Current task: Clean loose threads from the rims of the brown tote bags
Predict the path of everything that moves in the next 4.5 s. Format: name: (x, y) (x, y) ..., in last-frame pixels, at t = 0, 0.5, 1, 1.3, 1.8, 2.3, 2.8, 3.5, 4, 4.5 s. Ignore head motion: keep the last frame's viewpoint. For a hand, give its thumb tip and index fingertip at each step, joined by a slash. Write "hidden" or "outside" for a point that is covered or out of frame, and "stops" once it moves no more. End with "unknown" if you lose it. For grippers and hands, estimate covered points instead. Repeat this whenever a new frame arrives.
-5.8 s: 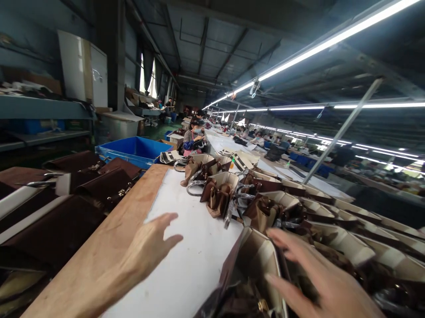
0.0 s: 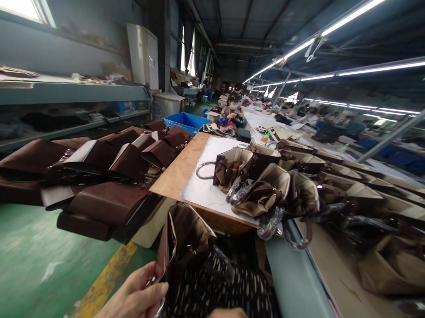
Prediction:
brown tote bag: hidden (181, 245) (174, 225) (179, 231) (188, 251) (187, 249) (187, 246) (190, 248) (186, 244) (186, 245)

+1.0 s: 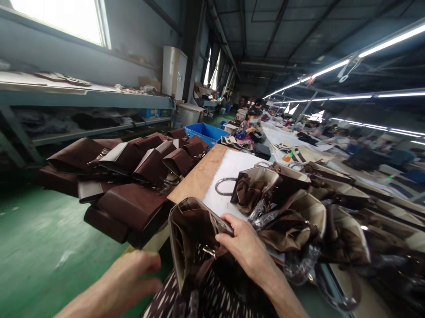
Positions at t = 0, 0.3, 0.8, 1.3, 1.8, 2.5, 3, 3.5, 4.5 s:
brown tote bag: (198, 246) (202, 254) (207, 278) (205, 275) (205, 271) (208, 274) (204, 268) stops
left hand: (157, 283)/(155, 283) (192, 230)/(200, 222) (206, 249)/(201, 254) (200, 245)/(194, 248) (199, 238)/(194, 239) (201, 238)/(196, 240) (202, 236)/(196, 239) (201, 237)/(197, 240) (197, 235)/(194, 235)
right hand: (224, 236)/(219, 230) (222, 253)/(219, 243) (229, 270)/(224, 257) (225, 266)/(219, 255) (228, 258)/(223, 256) (232, 257)/(230, 255) (230, 250)/(226, 246) (226, 250)/(225, 251) (225, 247)/(225, 252)

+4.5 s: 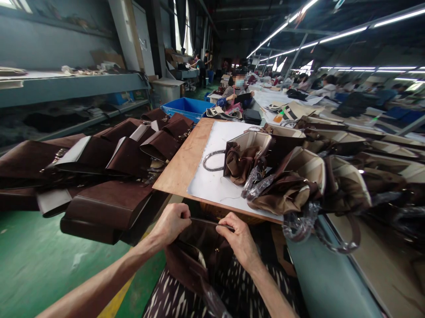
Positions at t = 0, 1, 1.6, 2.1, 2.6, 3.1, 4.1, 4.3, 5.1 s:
brown tote bag: (196, 256) (196, 257) (197, 257) (200, 262) (175, 265) (193, 266) (190, 259) (194, 258) (197, 255)
left hand: (186, 222)/(183, 224) (190, 223)/(187, 222) (183, 233)/(188, 211) (185, 232)/(194, 223) (180, 209)/(187, 211) (184, 225)/(185, 229) (184, 216)/(187, 221) (184, 216)/(185, 221) (185, 213)/(185, 217)
right hand: (220, 227)/(220, 232) (215, 225)/(214, 227) (204, 218)/(207, 223) (209, 222)/(212, 229) (199, 221)/(197, 223) (206, 222)/(207, 226) (204, 220)/(207, 227) (205, 220)/(208, 228) (208, 218)/(210, 225)

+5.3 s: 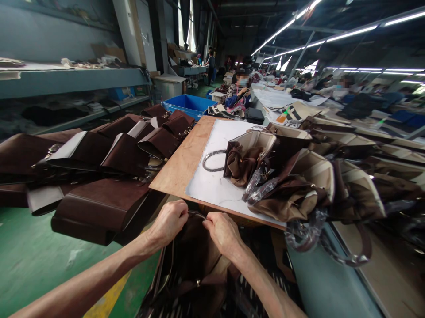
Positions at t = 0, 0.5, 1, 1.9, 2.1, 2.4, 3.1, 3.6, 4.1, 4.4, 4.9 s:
brown tote bag: (193, 262) (194, 260) (192, 258) (193, 264) (191, 264) (189, 265) (186, 273) (174, 259) (173, 286) (176, 282) (176, 278)
left hand: (184, 215)/(182, 220) (184, 214)/(187, 214) (188, 214)/(189, 216) (187, 217)/(187, 220) (180, 217)/(177, 224) (181, 218)/(179, 225) (171, 222)/(172, 210) (149, 242)/(156, 235) (151, 258)/(158, 253) (154, 260)/(162, 244) (156, 242)/(160, 244)
right hand: (206, 221)/(208, 230) (206, 222)/(208, 229) (201, 217)/(204, 225) (196, 218)/(193, 224) (192, 217)/(191, 223) (189, 216)/(183, 221) (181, 217)/(183, 222) (191, 206)/(194, 211) (215, 258)/(226, 265) (216, 252)/(228, 260) (216, 250)/(229, 257)

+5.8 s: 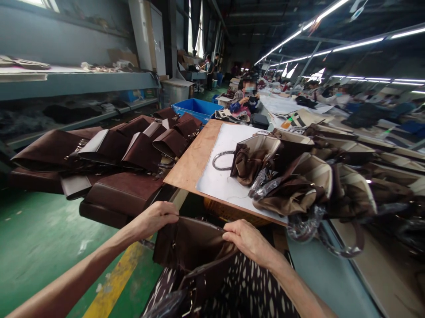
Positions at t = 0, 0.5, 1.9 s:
left hand: (178, 218)/(174, 227) (183, 224)/(201, 221) (210, 228)/(210, 229)

